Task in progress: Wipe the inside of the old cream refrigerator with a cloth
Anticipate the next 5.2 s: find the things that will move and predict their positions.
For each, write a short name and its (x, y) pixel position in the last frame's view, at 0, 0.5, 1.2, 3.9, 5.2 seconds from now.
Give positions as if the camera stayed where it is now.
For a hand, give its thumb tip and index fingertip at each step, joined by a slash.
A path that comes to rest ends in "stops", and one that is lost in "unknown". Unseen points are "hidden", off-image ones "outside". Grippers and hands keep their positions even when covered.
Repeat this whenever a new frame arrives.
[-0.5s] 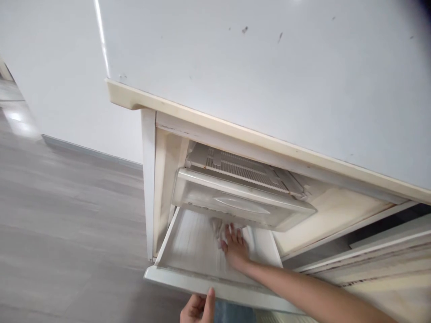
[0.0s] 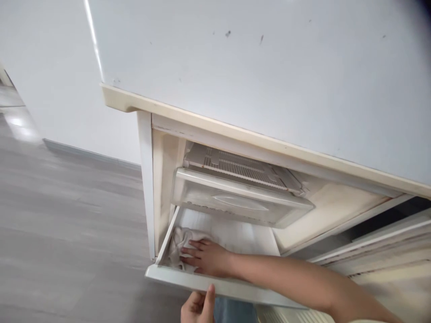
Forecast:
white cleaning cloth: (184, 245) (238, 245) hidden (253, 249) (343, 283)
translucent ribbed freezer drawer: hidden (217, 253) (221, 257) (208, 238) (221, 231)
right hand: (193, 274)/(178, 262) (248, 258)/(242, 253) unknown

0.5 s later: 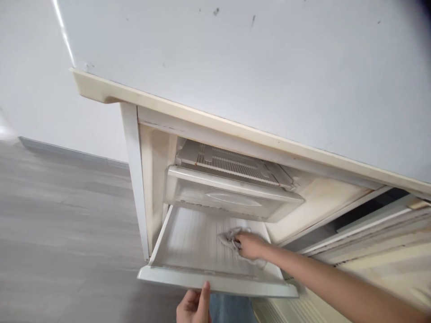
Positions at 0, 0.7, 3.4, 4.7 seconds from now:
white cleaning cloth: (233, 240) hidden (247, 244) (330, 271)
translucent ribbed freezer drawer: (212, 250) (215, 254) (203, 236) (215, 228)
left hand: (208, 277)/(204, 312) (206, 280)/(203, 305) (215, 264)/(214, 278) (215, 231)/(212, 231)

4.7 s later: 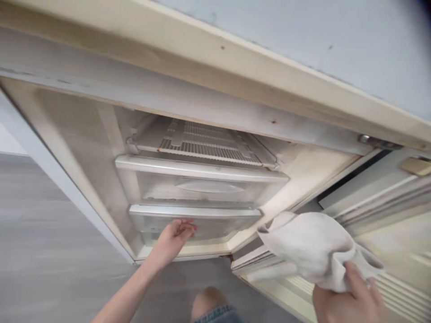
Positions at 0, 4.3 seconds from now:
white cleaning cloth: (317, 248) (212, 230)
left hand: (194, 227)/(192, 227) (79, 308)/(108, 301)
right hand: (329, 260)/(336, 258) (211, 239)/(210, 232)

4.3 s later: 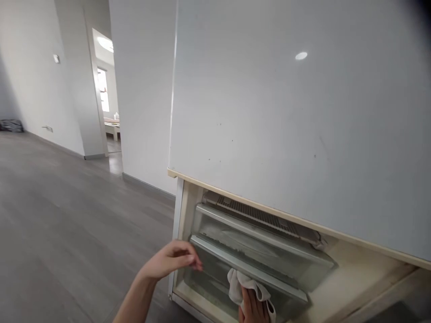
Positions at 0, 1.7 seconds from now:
white cleaning cloth: (248, 290) (220, 280)
left hand: (190, 266)/(194, 273) (200, 289)/(205, 294)
right hand: (246, 302)/(246, 288) (220, 289)/(213, 281)

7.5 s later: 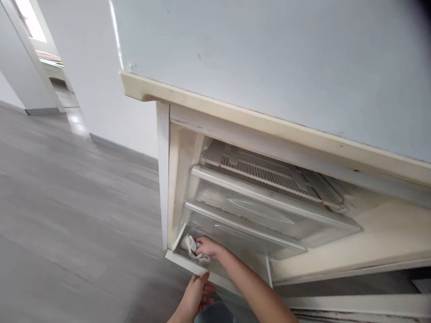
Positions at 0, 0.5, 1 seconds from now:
white cleaning cloth: (195, 249) (197, 244) (199, 239)

